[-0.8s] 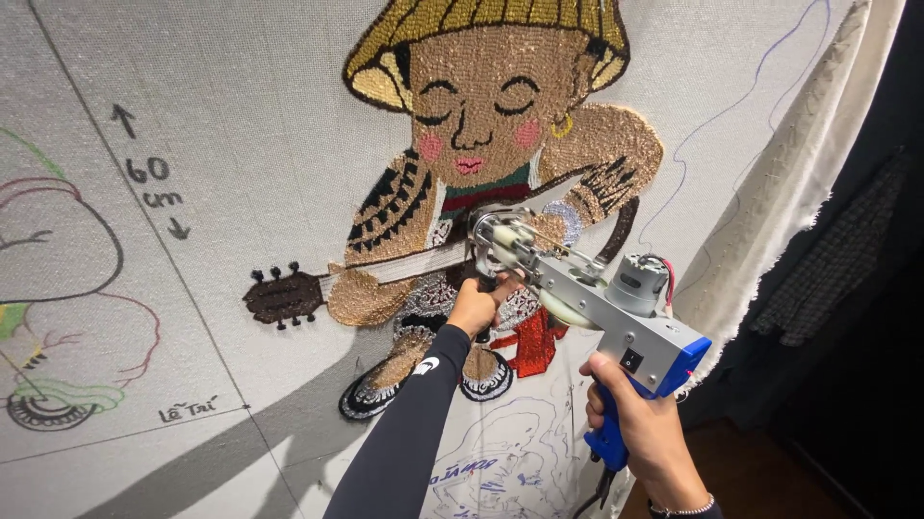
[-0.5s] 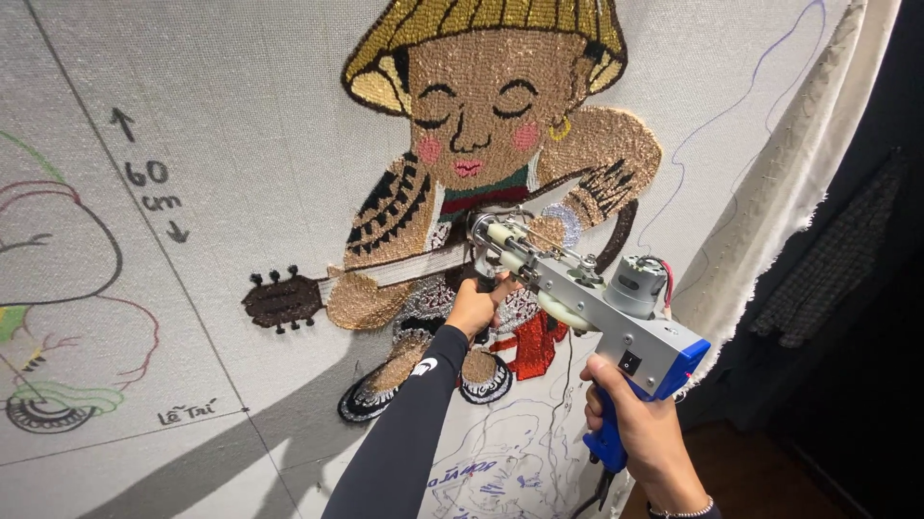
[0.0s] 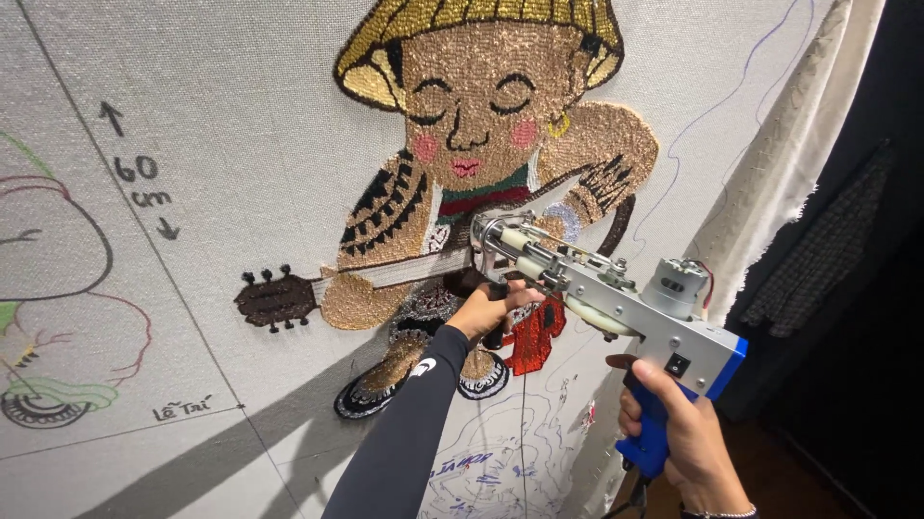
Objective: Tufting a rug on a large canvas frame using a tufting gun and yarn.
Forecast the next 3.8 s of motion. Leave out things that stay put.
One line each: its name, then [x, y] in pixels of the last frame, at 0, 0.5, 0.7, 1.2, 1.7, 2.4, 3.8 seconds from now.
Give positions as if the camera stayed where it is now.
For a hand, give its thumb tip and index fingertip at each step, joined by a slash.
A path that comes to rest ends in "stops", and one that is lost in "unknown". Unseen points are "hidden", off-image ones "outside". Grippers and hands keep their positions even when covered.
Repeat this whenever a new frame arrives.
blue and silver tufting gun: [630, 314] [667, 322] [645, 324] [637, 324] [611, 319] [655, 334] [680, 347]
left hand: [530, 292]/[530, 295] [553, 300]/[554, 298] [547, 308]/[542, 310] [543, 312]/[541, 316] [528, 307]/[524, 311] [522, 314]/[515, 299] [488, 258]/[479, 258]
right hand: [642, 365]/[624, 373] [687, 380]/[653, 382] [670, 385]/[638, 388] [658, 380]/[636, 391] [625, 375]/[615, 387] [690, 398]/[658, 398] [708, 410]/[670, 407]

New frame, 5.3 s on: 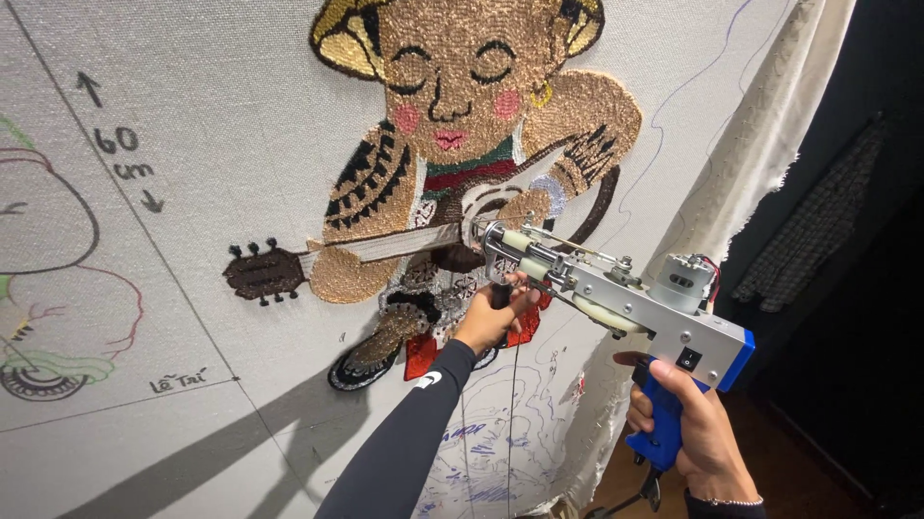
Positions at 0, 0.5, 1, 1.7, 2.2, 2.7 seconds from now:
blue and silver tufting gun: [635, 307] [626, 296] [618, 291] [574, 287] [574, 290] [608, 307]
left hand: [530, 294]/[524, 280] [527, 288]/[528, 288] [524, 284]/[522, 285] [497, 271]/[498, 274] [494, 268]/[500, 272] [515, 278]/[516, 302]
right hand: [659, 364]/[623, 362] [649, 354]/[623, 359] [635, 345]/[622, 356] [573, 338]/[564, 348] [573, 336]/[563, 348] [648, 356]/[606, 360]

